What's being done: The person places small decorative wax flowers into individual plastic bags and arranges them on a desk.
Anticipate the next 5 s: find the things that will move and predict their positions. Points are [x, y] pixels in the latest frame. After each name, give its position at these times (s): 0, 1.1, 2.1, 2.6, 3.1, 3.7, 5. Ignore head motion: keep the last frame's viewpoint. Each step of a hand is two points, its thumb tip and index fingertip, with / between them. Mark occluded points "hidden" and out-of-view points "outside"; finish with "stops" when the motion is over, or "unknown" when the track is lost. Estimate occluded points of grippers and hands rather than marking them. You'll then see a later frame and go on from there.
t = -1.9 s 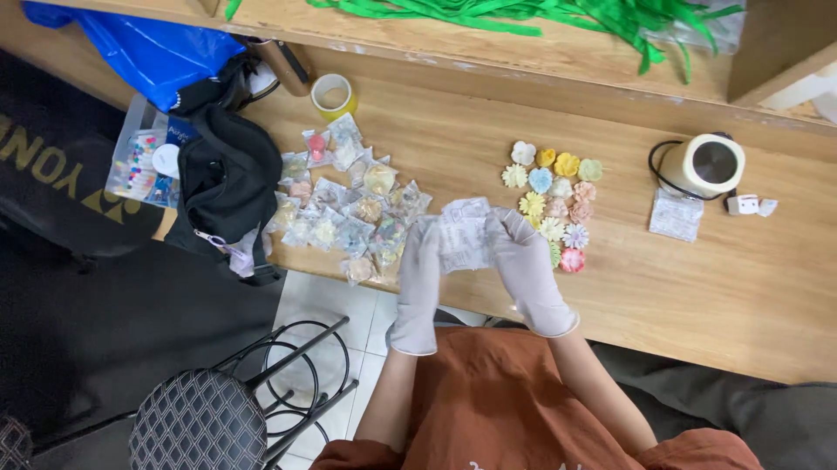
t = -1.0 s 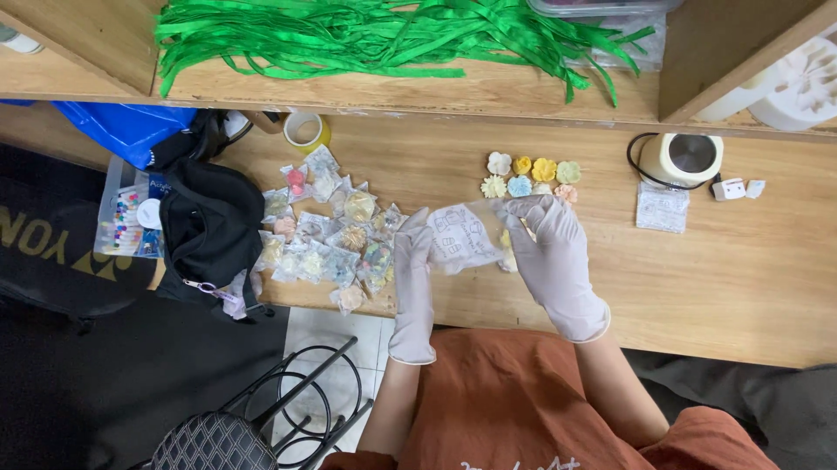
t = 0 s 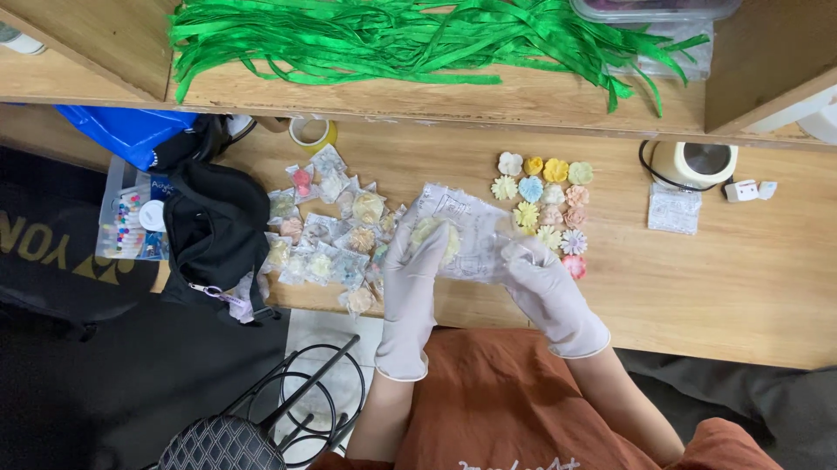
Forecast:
pale yellow wax flower: [435, 242] [461, 270] [487, 220] [492, 214] [502, 216] stops
small printed plastic bag: [458, 235] [465, 265] [383, 259] [384, 258] [440, 273] [466, 266] [611, 291]
left hand: [442, 237]/[428, 207] [442, 275]/[446, 254] [348, 267]/[362, 260] [351, 265]/[361, 257] [412, 259]/[413, 253] [445, 243]/[445, 253] [577, 263]/[572, 255]
right hand: [518, 268]/[513, 255] [473, 282]/[451, 260] [493, 221]/[480, 221] [487, 225]/[478, 218] [492, 214]/[460, 222] [476, 233]/[472, 235] [619, 263]/[610, 268]

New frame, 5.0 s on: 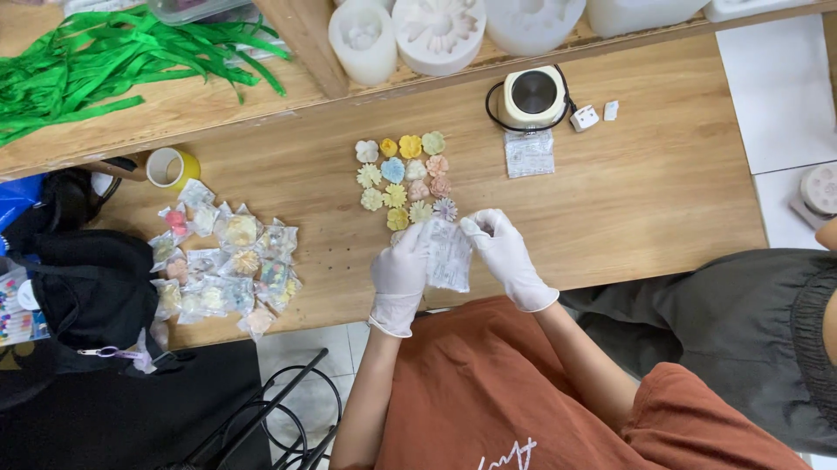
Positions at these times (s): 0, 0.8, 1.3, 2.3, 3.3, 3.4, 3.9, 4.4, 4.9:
small printed plastic bag: [446, 255] [542, 162] [542, 163] [539, 161] [539, 158] stops
left hand: [424, 232]/[422, 225] [439, 241]/[436, 238] [420, 256]/[418, 253] [420, 259]/[420, 257] [414, 268]/[413, 267] [404, 272]/[404, 271] [323, 300]/[328, 301] [275, 262]/[232, 247] [268, 260]/[242, 250]
right hand: [466, 221]/[466, 227] [555, 155]/[557, 159] [560, 154]/[571, 156] [550, 156]/[552, 149] [527, 172]/[541, 145] [534, 175]/[548, 148] [493, 195]/[502, 166] [364, 243]/[354, 224] [359, 271]/[346, 258]

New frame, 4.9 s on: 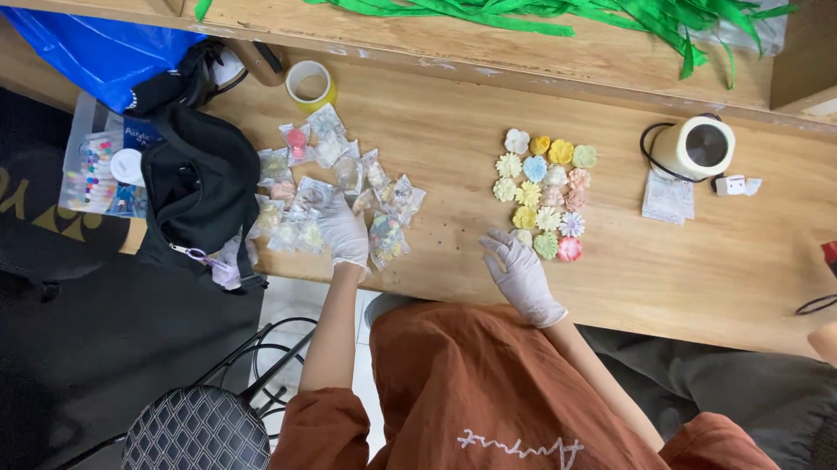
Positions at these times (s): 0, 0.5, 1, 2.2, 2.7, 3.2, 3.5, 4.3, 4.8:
peach wax daisy: [382, 198] [395, 192] [476, 245] hidden hidden [435, 226] [462, 235] [471, 229] [474, 227]
small printed plastic bag: [381, 197] [393, 190] [475, 248] [494, 225] [492, 238] [457, 227] [478, 231] [478, 246] [408, 238]
left hand: [362, 212]/[341, 194] [393, 198]/[387, 186] [447, 249]/[452, 235] [498, 240]/[499, 220] [449, 227]/[476, 229] [426, 225]/[428, 206] [448, 237]/[440, 211] [478, 252]/[480, 230] [393, 237]/[395, 224]
right hand: [487, 257]/[482, 241] [469, 228]/[456, 211] [493, 245]/[480, 232] [519, 231]/[519, 213] [524, 241]/[519, 224] [509, 270]/[524, 252] [526, 227]/[479, 217] [492, 240]/[455, 238] [486, 225]/[476, 223]

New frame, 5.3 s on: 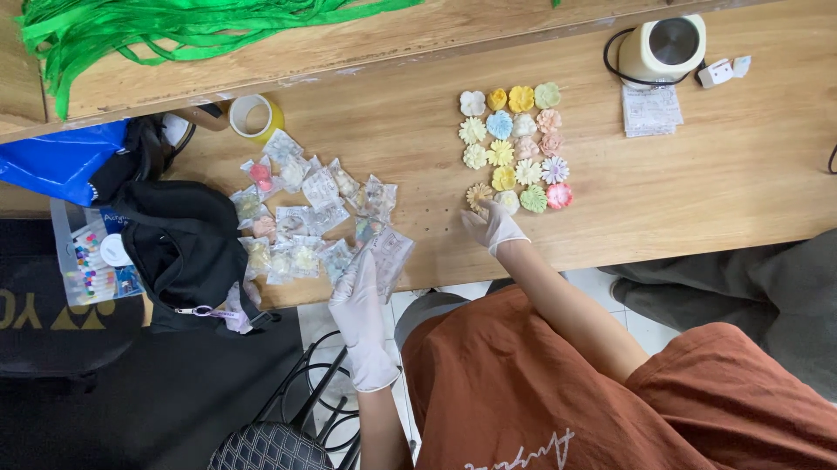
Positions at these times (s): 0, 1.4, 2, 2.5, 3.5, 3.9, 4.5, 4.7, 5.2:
small printed plastic bag: [383, 258] [485, 235] [615, 222] [674, 138] [678, 127] [689, 124] [660, 127] stops
left hand: [367, 262]/[366, 248] [428, 216]/[436, 216] [573, 218]/[573, 222] [561, 242]/[545, 235] [554, 261]/[540, 253] [547, 264]/[533, 259] [501, 272]/[491, 265] [473, 279]/[464, 271] [353, 257]/[339, 253]
right hand: [480, 200]/[477, 203] [499, 204]/[497, 214] [609, 199]/[601, 182] [671, 139]/[664, 129] [640, 150]/[639, 124] [647, 147]/[645, 121] [651, 139]/[656, 123] [641, 135]/[647, 123] [562, 171]/[555, 160]

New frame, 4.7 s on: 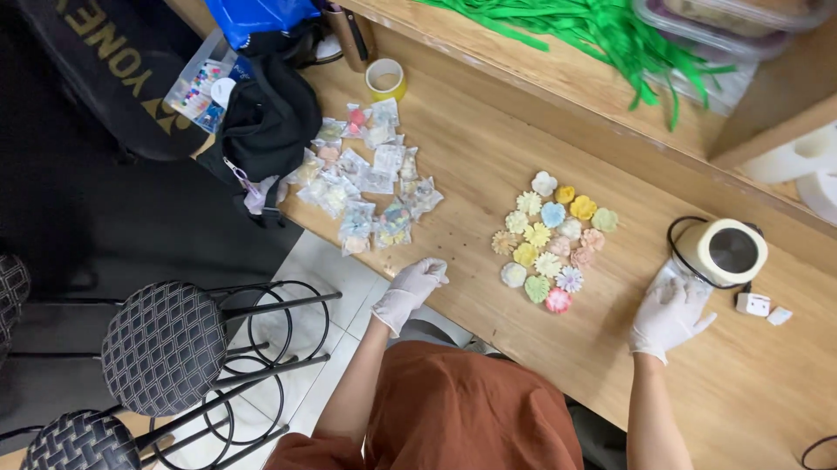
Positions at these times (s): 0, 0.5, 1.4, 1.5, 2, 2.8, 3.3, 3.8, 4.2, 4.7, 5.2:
grey wax flower: hidden hidden hidden hidden hidden hidden hidden [401, 206] [389, 184] [430, 184] [456, 184]
small printed plastic bag: [377, 181] [377, 181] [375, 146] [370, 152] [397, 186] [421, 216] [412, 207] [400, 175] [396, 164] [409, 185] [321, 192]
left hand: [444, 276]/[443, 267] [380, 194]/[373, 184] [377, 161]/[373, 146] [368, 154]/[387, 153] [400, 177]/[437, 175] [430, 220]/[440, 227] [404, 229]/[432, 213] [377, 142]/[440, 130] [386, 166]/[397, 97] [405, 190]/[431, 145] [305, 177]/[326, 167]
right hand: [658, 287]/[670, 282] [572, 253]/[574, 241] [467, 232]/[466, 223] [454, 224]/[454, 213] [399, 210]/[413, 176] [434, 207]/[441, 181] [446, 214]/[447, 198] [423, 237]/[431, 219] [448, 219]/[419, 193] [452, 212]/[433, 197] [462, 217]/[479, 204]

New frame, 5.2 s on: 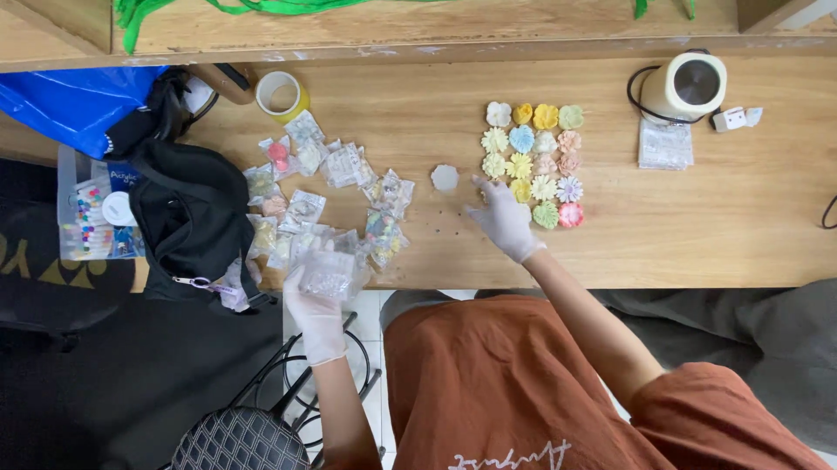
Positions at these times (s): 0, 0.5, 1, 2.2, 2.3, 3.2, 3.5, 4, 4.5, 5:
grey wax flower: [445, 178] [448, 188] [481, 224] [489, 223] stops
small printed plastic bag: [330, 273] [334, 294] [365, 259] [417, 258] [436, 268] [555, 243] [608, 207] [624, 272] [621, 280] [633, 166]
left hand: [301, 269]/[308, 242] [309, 285]/[309, 258] [344, 245]/[348, 216] [406, 244]/[415, 220] [429, 247]/[432, 229] [526, 209]/[521, 212] [581, 228]/[578, 226] [626, 243]/[618, 240] [634, 249]/[609, 245] [589, 244]/[567, 227]
right hand: [471, 204]/[478, 183] [450, 172]/[450, 164] [493, 221]/[480, 215] [487, 227]/[467, 227] [473, 230]/[452, 234] [580, 210]/[570, 215] [639, 210]/[625, 210] [640, 245]/[628, 238] [623, 259]/[616, 255] [650, 154]/[651, 165]

